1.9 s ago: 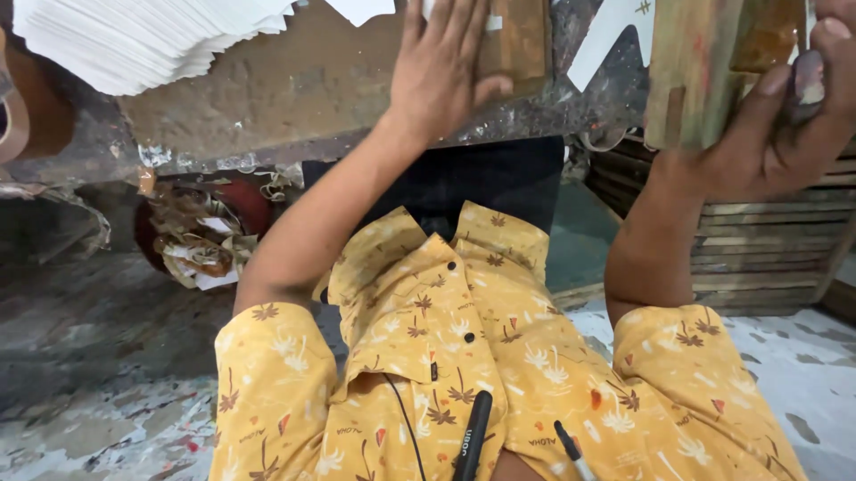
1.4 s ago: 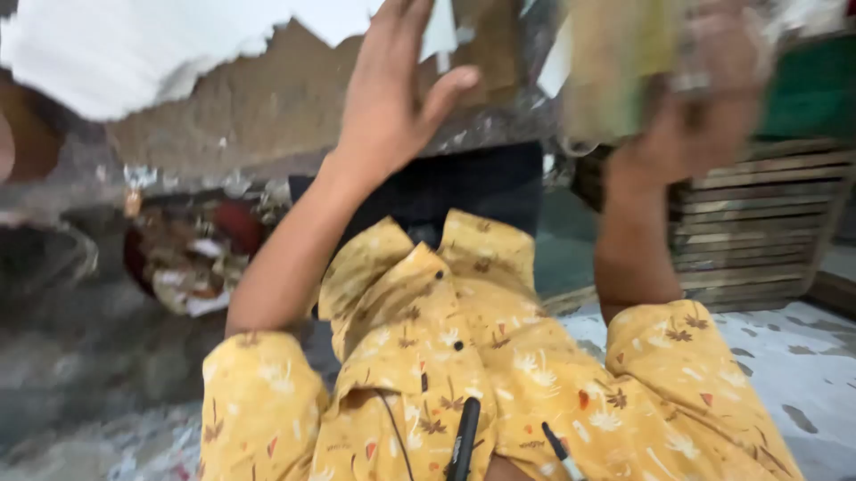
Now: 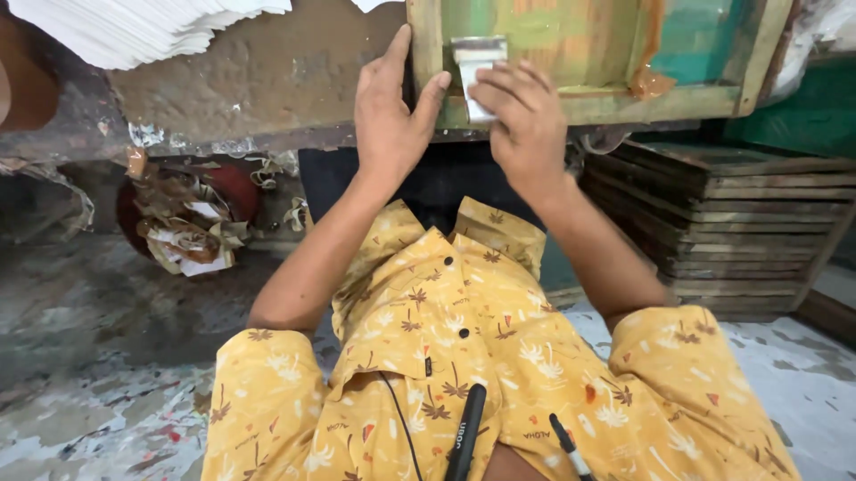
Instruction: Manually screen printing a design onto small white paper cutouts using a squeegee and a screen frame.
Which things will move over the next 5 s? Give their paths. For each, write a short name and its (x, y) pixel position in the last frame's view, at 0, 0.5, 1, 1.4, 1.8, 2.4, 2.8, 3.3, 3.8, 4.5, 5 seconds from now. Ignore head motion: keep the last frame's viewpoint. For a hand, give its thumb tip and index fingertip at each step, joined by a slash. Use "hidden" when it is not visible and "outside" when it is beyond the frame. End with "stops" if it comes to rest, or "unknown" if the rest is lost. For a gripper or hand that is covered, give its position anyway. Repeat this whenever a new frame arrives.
wooden screen printing frame: (595, 56) (709, 63) (742, 74) (740, 82) outside outside (761, 81) (663, 96) (620, 88) (676, 92) (756, 91)
small squeegee: (481, 77) (792, 66) (827, 85) (830, 78) (700, 89) (592, 87) (813, 64) (721, 94) (517, 52) (744, 92) (829, 108)
white V-shaped paper cutout: hidden hidden hidden (457, 16) (434, 82) (411, 53) (447, 44) (496, 50) hidden hidden hidden
right hand: (505, 102)/(479, 83) (758, 91)/(793, 58) (809, 111)/(853, 75) (814, 111)/(854, 73) (705, 119)/(728, 83) (604, 97)/(609, 77) (812, 105)/(800, 95) (727, 91)/(755, 63) (542, 64)/(521, 49) (716, 106)/(744, 86) (806, 123)/(814, 109)

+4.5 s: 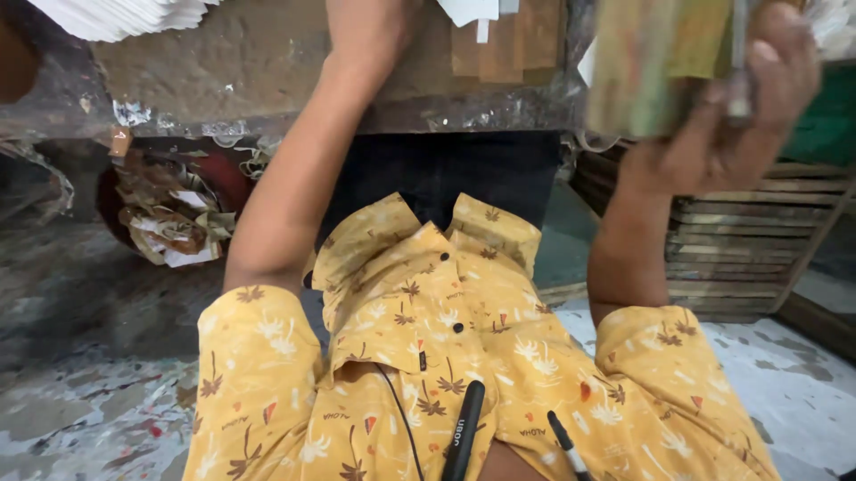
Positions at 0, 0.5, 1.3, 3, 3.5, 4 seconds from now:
wooden screen printing frame: (669, 67) (748, 69) (672, 80) (722, 53) (721, 77) (631, 66)
small squeegee: (738, 67) (822, 85) (744, 71) (801, 76) (814, 67) (596, 45)
right hand: (708, 83)/(738, 60) (799, 101)/(807, 87) (731, 80)/(758, 52) (789, 98)/(773, 94) (798, 91)/(841, 56) (616, 79)/(615, 45)

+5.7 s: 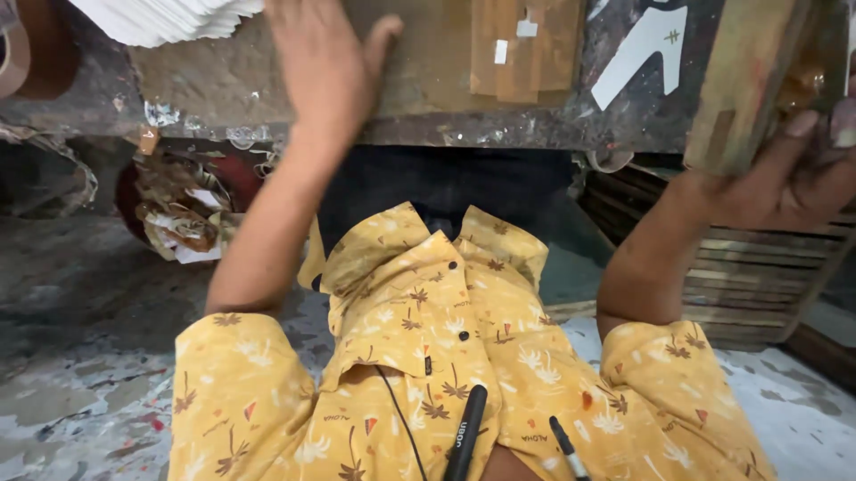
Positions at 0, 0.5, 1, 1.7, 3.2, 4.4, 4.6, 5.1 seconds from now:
wooden screen printing frame: (765, 83) (768, 83) (738, 74) outside outside outside outside outside
small squeegee: (847, 100) (848, 86) (805, 75) outside outside outside outside (841, 7)
right hand: (812, 121)/(837, 98) (822, 123)/outside (795, 112)/(834, 79) outside outside outside (848, 69)/outside (838, 72)/outside

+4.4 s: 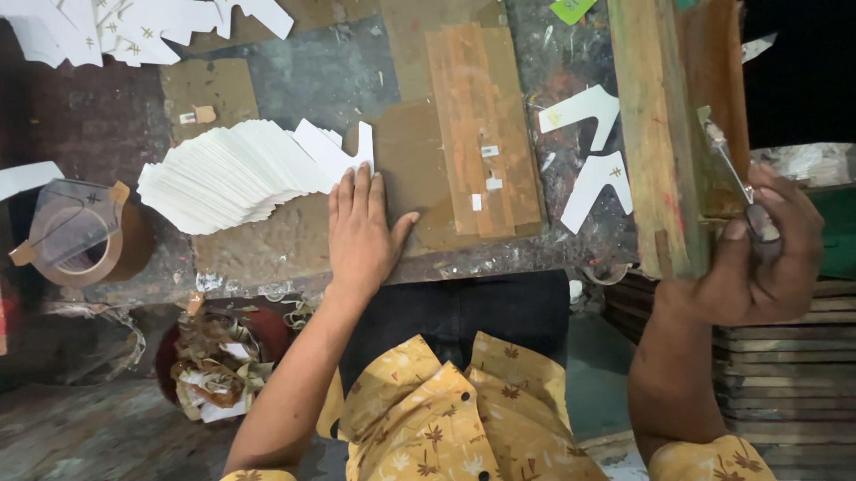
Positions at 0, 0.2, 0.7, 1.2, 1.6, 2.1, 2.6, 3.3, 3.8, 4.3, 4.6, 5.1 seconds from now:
wooden screen printing frame: (682, 134) (678, 133) (671, 133) (673, 144) (678, 151) (681, 154) (560, 140) (560, 137) (626, 144) (672, 144) (673, 156) (660, 157)
small squeegee: (738, 174) (734, 176) (725, 181) (727, 169) (731, 180) (732, 180) (570, 192) (478, 226) (672, 197) (728, 188) (725, 181) (705, 189)
white V-shaped paper cutout: (342, 158) (343, 159) (342, 161) (364, 147) (431, 160) (457, 175) (413, 151) (413, 151) (455, 179) (355, 173) (417, 167) (453, 167)
left hand: (413, 216)/(374, 175) (413, 216)/(374, 175) (389, 205)/(370, 174) (385, 174)/(387, 161) (485, 218)/(462, 165) (514, 257)/(488, 193) (448, 222)/(424, 192) (453, 231)/(419, 193) (426, 176)/(413, 150) (428, 224)/(379, 180) (485, 226)/(455, 168) (502, 244)/(481, 181)
right hand: (749, 222)/(764, 193) (748, 221)/(761, 195) (742, 223)/(757, 195) (743, 219)/(757, 189) (736, 225)/(749, 205) (746, 219)/(756, 199) (567, 202)/(576, 175) (499, 245)/(475, 233) (676, 236)/(685, 210) (742, 234)/(755, 208) (738, 229)/(752, 199) (709, 224)/(717, 200)

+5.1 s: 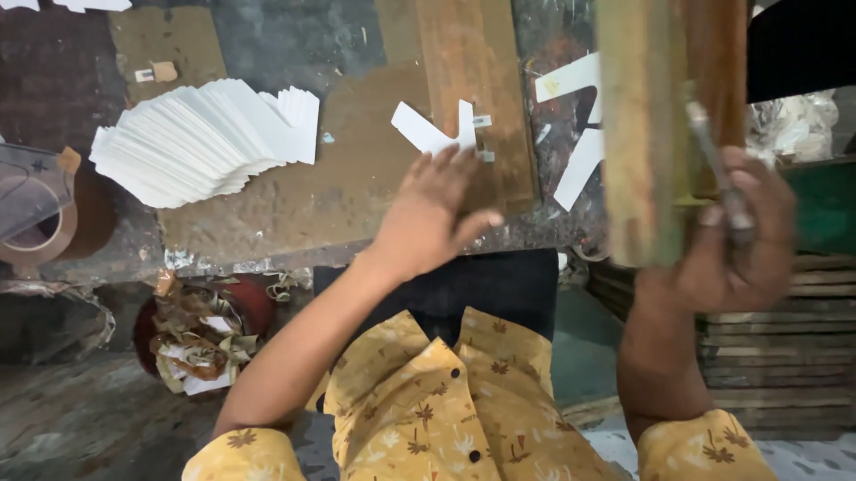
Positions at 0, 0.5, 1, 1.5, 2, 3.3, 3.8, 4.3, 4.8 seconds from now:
wooden screen printing frame: (669, 127) (554, 110) (569, 106) (668, 122) (719, 91) (682, 138) (567, 116) (564, 115) (644, 119)
small squeegee: (716, 163) (487, 200) (481, 194) (719, 180) (798, 117) (740, 154) (513, 205) (509, 206) (691, 167)
white V-shaped paper cutout: (441, 136) (395, 117) (395, 117) (462, 172) (463, 162) hidden hidden hidden hidden
white V-shaped paper cutout: hidden hidden hidden hidden hidden (442, 147) (401, 125) (401, 125) (439, 143)
left hand: (494, 220)/(472, 153) (435, 205)/(398, 165) (443, 200)/(411, 154) (403, 138)/(389, 125) (416, 141)/(398, 123) (500, 233)/(477, 162) (441, 194)/(416, 158) (441, 205)/(404, 168) (493, 206)/(465, 142)
right hand: (717, 201)/(728, 175) (511, 214)/(491, 196) (508, 224)/(485, 205) (725, 214)/(733, 191) (775, 198)/(771, 154) (751, 204)/(762, 176) (543, 231)/(519, 208) (533, 233)/(509, 210) (692, 214)/(707, 183)

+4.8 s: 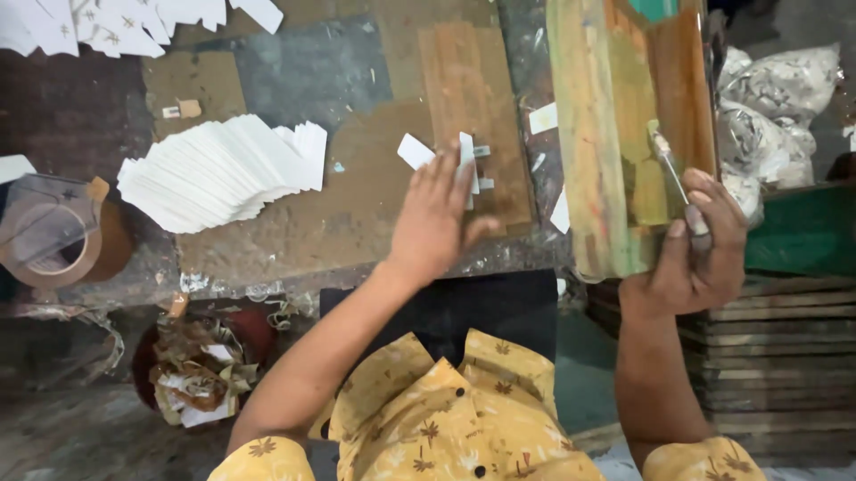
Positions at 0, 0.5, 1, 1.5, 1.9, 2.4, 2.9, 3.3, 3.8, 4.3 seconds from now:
wooden screen printing frame: (631, 134) (642, 142) (550, 131) (559, 110) (593, 107) (645, 123) (642, 127) (645, 147) (585, 140) (558, 131)
small squeegee: (675, 176) (674, 172) (479, 215) (485, 214) (631, 186) (686, 174) (680, 167) (688, 173) (574, 181) (471, 171)
white V-shaped paper cutout: (441, 158) (455, 150) (398, 142) (398, 142) (433, 166) hidden hidden hidden hidden hidden
white V-shaped paper cutout: hidden hidden hidden hidden hidden (305, 146) (377, 155) (419, 141) (443, 155) (443, 155)
left hand: (493, 217)/(466, 157) (498, 226)/(474, 158) (438, 217)/(404, 178) (449, 213)/(417, 171) (406, 155)/(383, 140) (415, 206)/(361, 167) (445, 222)/(396, 177) (489, 208)/(460, 147) (475, 214)/(450, 149) (440, 219)/(405, 179)
right hand: (679, 220)/(691, 191) (676, 206)/(686, 182) (506, 232)/(485, 210) (508, 239)/(490, 219) (642, 214)/(647, 195) (699, 210)/(708, 186) (696, 203)/(703, 177) (702, 209)/(712, 183) (597, 212)/(589, 187) (492, 203)/(470, 184)

